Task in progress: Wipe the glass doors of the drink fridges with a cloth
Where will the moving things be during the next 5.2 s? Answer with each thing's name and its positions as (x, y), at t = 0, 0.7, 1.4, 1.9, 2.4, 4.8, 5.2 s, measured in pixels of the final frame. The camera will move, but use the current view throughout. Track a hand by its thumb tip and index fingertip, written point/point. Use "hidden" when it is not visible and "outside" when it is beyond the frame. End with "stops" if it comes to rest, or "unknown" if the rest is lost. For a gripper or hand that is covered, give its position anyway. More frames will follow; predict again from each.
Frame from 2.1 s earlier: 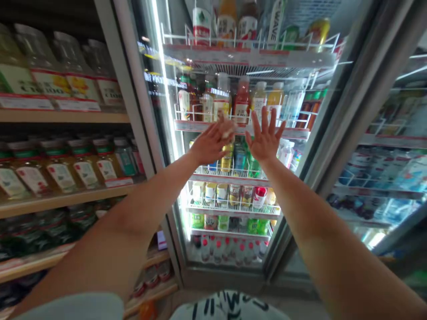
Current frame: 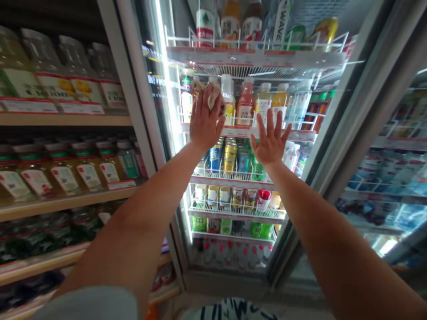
crumpled beige cloth: (212, 98) (242, 116) (315, 279) (344, 315) outside hidden hidden
glass fridge door with dark frame: (237, 149) (237, 149) (237, 143) (232, 142) (235, 162) hidden hidden
left hand: (231, 127)/(233, 108) (251, 135)/(248, 112) (334, 189)/(328, 172) (336, 191)/(326, 182) (378, 241)/(367, 228) unknown
right hand: (250, 134)/(257, 115) (251, 137)/(258, 117) (318, 277)/(319, 276) unknown

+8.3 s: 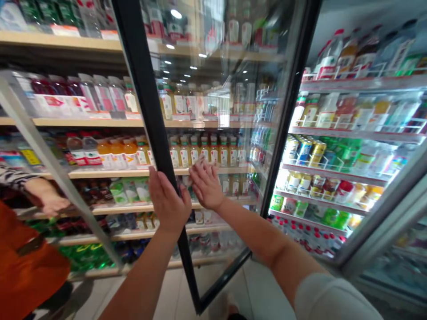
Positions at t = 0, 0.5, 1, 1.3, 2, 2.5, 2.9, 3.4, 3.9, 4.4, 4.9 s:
crumpled beige cloth: (199, 165) (223, 163) (238, 156) (220, 164) (214, 172) (227, 160) (228, 159) (252, 158) (246, 155) (259, 139) (245, 120)
glass fridge door with dark frame: (220, 147) (218, 143) (217, 144) (217, 142) (218, 140) (219, 138) (218, 140) (220, 140) (220, 137) (222, 132) (228, 131)
left hand: (185, 186)/(166, 174) (209, 190)/(203, 180) (202, 185)/(196, 174) (203, 187)/(195, 176) (205, 185)/(197, 175) (205, 185)/(197, 175) (204, 185)/(197, 175) (203, 185)/(197, 174) (201, 184)/(195, 174) (200, 171)/(194, 158) (209, 110)/(202, 81)
right hand: (203, 175)/(200, 160) (229, 169)/(229, 157) (231, 165)/(235, 153) (225, 168)/(225, 155) (219, 176)/(219, 163) (228, 165)/(231, 152) (227, 164)/(230, 152) (240, 165)/(247, 153) (239, 162)/(246, 150) (253, 145)/(260, 133) (246, 124)/(247, 108)

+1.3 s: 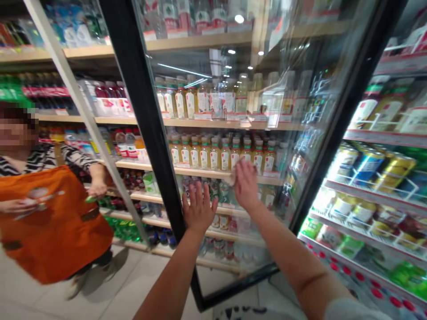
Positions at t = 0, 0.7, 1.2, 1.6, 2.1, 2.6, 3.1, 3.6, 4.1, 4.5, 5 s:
crumpled beige cloth: (235, 176) (228, 185) (246, 172) (246, 170) (281, 173) (272, 167) (293, 147) (276, 121) (300, 87) (306, 92) (265, 85)
glass fridge door with dark frame: (237, 147) (237, 144) (238, 143) (238, 145) (240, 145) (241, 140) (244, 135) (250, 135) (248, 129) (245, 135) (245, 131)
left hand: (214, 197)/(206, 184) (216, 197)/(207, 185) (215, 197)/(206, 185) (215, 197)/(206, 185) (214, 195)/(206, 184) (212, 194)/(204, 183) (210, 180)/(203, 165) (226, 107)/(217, 67) (233, 88)/(220, 62) (248, 49)/(238, 7) (240, 57)/(232, 16)
right hand: (241, 180)/(242, 165) (233, 188)/(233, 175) (247, 177)/(251, 162) (245, 176)/(249, 162) (262, 179)/(274, 165) (262, 175)/(273, 161) (284, 155)/(296, 139) (277, 126)/(279, 104) (275, 95)/(283, 69) (287, 91)/(297, 68) (265, 91)/(264, 67)

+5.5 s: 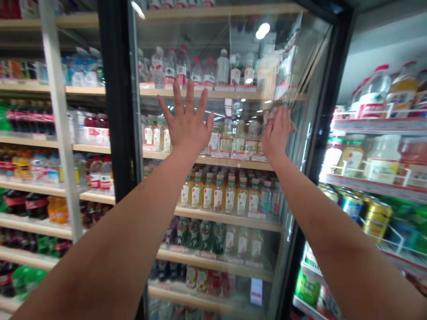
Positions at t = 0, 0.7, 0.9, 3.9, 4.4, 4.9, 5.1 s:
crumpled beige cloth: (278, 119) (255, 130) (242, 132) (244, 141) (276, 139) (221, 143) (271, 122)
right hand: (260, 127)/(265, 110) (246, 137)/(248, 117) (239, 143)/(239, 123) (237, 151)/(240, 128) (255, 148)/(260, 129) (230, 142)/(222, 125) (253, 129)/(257, 110)

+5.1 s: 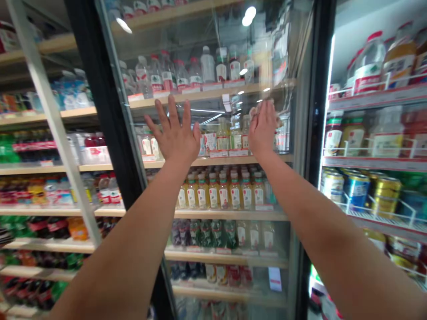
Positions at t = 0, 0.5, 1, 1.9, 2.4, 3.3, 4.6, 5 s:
crumpled beige cloth: (263, 115) (241, 126) (271, 148) (265, 128) (275, 120) (274, 117) (242, 133) (223, 144)
glass fridge door with dark frame: (222, 171) (219, 172) (218, 173) (220, 174) (226, 173) (229, 177) stops
right hand: (246, 125)/(248, 105) (237, 136)/(240, 117) (261, 156)/(268, 140) (252, 128)/(256, 111) (263, 124)/(265, 106) (257, 123)/(258, 106) (242, 116)/(231, 111) (228, 148)/(217, 132)

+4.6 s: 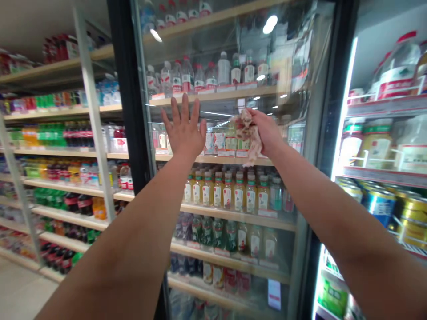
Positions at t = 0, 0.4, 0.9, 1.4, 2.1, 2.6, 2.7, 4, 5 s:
crumpled beige cloth: (248, 133) (228, 142) (266, 122) (253, 132) (266, 129) (237, 154) (246, 145) (252, 129) (233, 151)
right hand: (249, 116)/(239, 111) (232, 146)/(223, 130) (253, 136)/(251, 118) (248, 142)/(245, 123) (253, 140)/(251, 122) (242, 155)/(230, 142) (245, 154)/(234, 141) (243, 143)/(239, 126) (234, 150)/(222, 134)

